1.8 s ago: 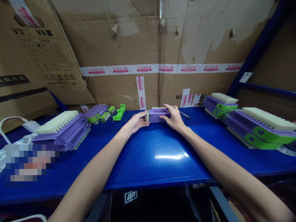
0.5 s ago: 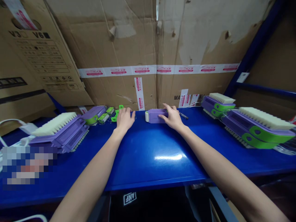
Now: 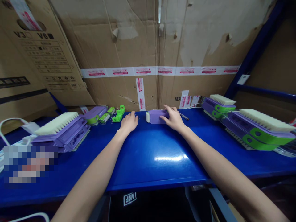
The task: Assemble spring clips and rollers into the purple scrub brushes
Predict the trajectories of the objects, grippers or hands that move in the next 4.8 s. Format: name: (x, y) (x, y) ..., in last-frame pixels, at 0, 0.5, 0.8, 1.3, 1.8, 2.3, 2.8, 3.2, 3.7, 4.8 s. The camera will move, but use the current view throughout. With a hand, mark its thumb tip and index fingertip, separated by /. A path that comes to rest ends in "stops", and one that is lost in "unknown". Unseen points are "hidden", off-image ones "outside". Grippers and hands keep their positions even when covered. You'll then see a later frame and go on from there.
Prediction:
metal spring clip: (136, 115) (138, 114) (137, 113) (139, 113) (142, 113) (142, 112) (143, 113) hidden hidden hidden
left hand: (137, 116)/(135, 113) (140, 115)/(137, 109) (140, 115)/(137, 110) (142, 114)/(139, 109) (141, 111)/(137, 112) (144, 113)/(143, 112) (145, 114)/(145, 111) (152, 124)/(145, 112) (152, 123)/(146, 114) (151, 119)/(144, 113)

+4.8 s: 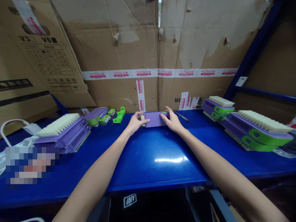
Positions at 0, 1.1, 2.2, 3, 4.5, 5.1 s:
purple scrub brush with green end cap: (154, 120) (153, 120) (146, 121) hidden hidden (91, 110)
right hand: (161, 115)/(163, 106) (157, 122)/(162, 108) (159, 123)/(158, 116) stops

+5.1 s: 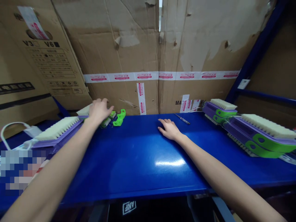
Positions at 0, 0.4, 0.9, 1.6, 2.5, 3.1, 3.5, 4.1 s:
purple scrub brush with white bristles: (59, 133) (59, 133) (59, 133) (59, 133) (82, 118) (156, 124) (155, 122) (147, 125)
left hand: (114, 106)/(107, 103) (123, 120)/(118, 117) (122, 124)/(120, 121) (119, 119)/(114, 116) (101, 114)/(83, 105) (160, 128)/(156, 116) (148, 126)/(142, 114) (151, 123)/(144, 116)
right hand: (159, 127)/(159, 119) (159, 127)/(159, 120) (159, 127)/(158, 120) (159, 127)/(158, 120) (159, 127)/(158, 120) (166, 126)/(161, 114) (163, 127)/(160, 114) (161, 120)/(160, 113)

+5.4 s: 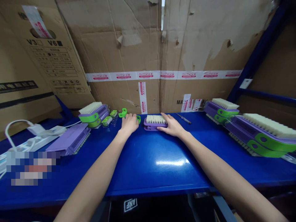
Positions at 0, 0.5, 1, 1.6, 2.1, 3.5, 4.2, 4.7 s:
green plastic end cap: (137, 119) (139, 120) (141, 120) (140, 119) (140, 121) (144, 121) stops
left hand: (138, 120)/(136, 118) (139, 120)/(135, 122) (142, 120)/(136, 122) (142, 121)/(136, 122) (139, 121)/(137, 117) (144, 115)/(145, 116) (148, 114)/(145, 115) (149, 116)/(144, 115)

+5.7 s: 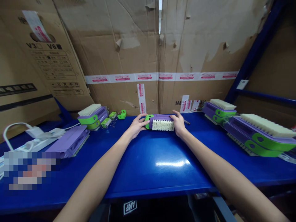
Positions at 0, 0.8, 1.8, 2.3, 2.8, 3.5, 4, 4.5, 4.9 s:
purple scrub brush with white bristles: (161, 122) (157, 123) (157, 123) (156, 123) (156, 123) (156, 123) (156, 123) (158, 123) (154, 121)
green plastic end cap: (149, 121) (145, 122) (145, 123) (145, 120) (146, 119) (146, 119) (146, 119) (144, 117) hidden
left hand: (151, 121)/(148, 116) (151, 116)/(150, 117) (151, 116)/(148, 118) (153, 118)/(149, 118) (154, 118)/(149, 116) (155, 119)/(149, 116) (155, 118)/(150, 116) (151, 115)/(149, 115) (145, 112)/(144, 116)
right hand: (171, 115)/(171, 110) (166, 115)/(166, 109) (164, 115)/(165, 109) (160, 118)/(164, 109) (160, 119)/(164, 109) (159, 119)/(163, 109) (160, 118)/(163, 110) (165, 113)/(166, 110) (162, 115)/(165, 111)

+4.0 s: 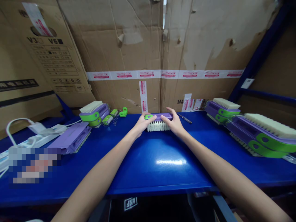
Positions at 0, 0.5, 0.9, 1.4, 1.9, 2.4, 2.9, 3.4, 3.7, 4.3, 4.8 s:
green plastic end cap: (148, 117) (146, 115) hidden hidden hidden (150, 128) (150, 129) (150, 129) (147, 126) (154, 122) (160, 120)
left hand: (157, 116)/(152, 114) (153, 113)/(151, 113) (147, 110)/(146, 114) (154, 116)/(150, 114) (155, 128)/(151, 115) (154, 131)/(151, 116) (154, 131)/(151, 118) (154, 131)/(151, 119) (152, 127)/(148, 115) (149, 112)/(144, 115) (159, 129)/(151, 114)
right hand: (162, 116)/(165, 108) (167, 111)/(168, 108) (165, 113)/(167, 109) (164, 113)/(168, 108) (165, 114)/(169, 109) (163, 115)/(168, 110) (163, 116)/(167, 110) (163, 116)/(167, 109) (163, 116)/(167, 109) (165, 115)/(165, 111) (165, 114)/(164, 111)

